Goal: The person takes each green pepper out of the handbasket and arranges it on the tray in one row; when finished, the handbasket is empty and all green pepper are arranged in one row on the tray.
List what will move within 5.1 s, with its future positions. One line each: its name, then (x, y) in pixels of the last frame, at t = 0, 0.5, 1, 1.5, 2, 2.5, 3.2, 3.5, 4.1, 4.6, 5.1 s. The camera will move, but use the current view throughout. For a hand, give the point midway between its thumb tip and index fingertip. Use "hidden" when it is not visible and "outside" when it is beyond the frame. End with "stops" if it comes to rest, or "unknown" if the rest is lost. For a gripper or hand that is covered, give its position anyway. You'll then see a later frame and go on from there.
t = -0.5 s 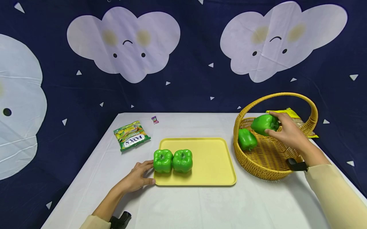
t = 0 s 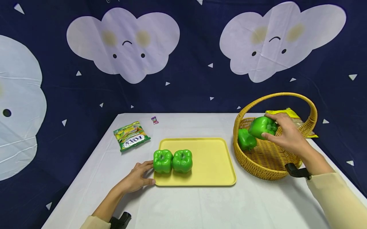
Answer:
green bell pepper: (263, 128) (255, 135) (241, 142) (231, 146) (220, 148) (212, 152) (205, 157) (203, 159) stops
right hand: (265, 125) (257, 133) (242, 140) (229, 144) (220, 147) (211, 150) (204, 155) (202, 156) stops

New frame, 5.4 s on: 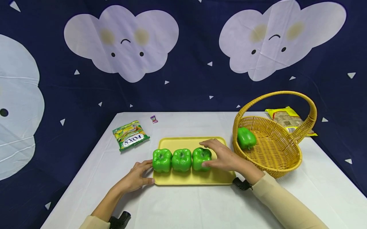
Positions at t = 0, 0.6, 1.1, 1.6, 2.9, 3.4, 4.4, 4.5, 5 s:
right hand: (202, 154) (213, 146) (225, 140) (235, 136) (246, 129) (245, 131) (242, 138) stops

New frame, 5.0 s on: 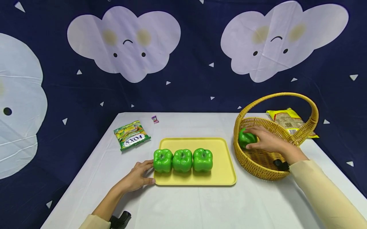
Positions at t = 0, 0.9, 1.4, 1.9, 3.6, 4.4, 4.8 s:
green bell pepper: (247, 139) (248, 141) (250, 143) (250, 143) (250, 134) (254, 136) (255, 139)
right hand: (246, 140) (245, 140) (246, 141) (246, 141) (251, 132) (255, 135) (257, 138)

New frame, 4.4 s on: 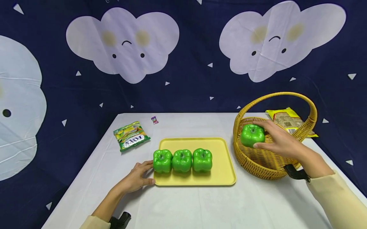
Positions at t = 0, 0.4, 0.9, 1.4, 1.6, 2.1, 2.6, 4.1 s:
green bell pepper: (252, 135) (254, 138) (249, 141) (239, 145) (235, 148) (228, 154) (225, 156) (223, 160)
right hand: (254, 135) (256, 138) (252, 142) (242, 146) (237, 148) (230, 154) (228, 156) (225, 158)

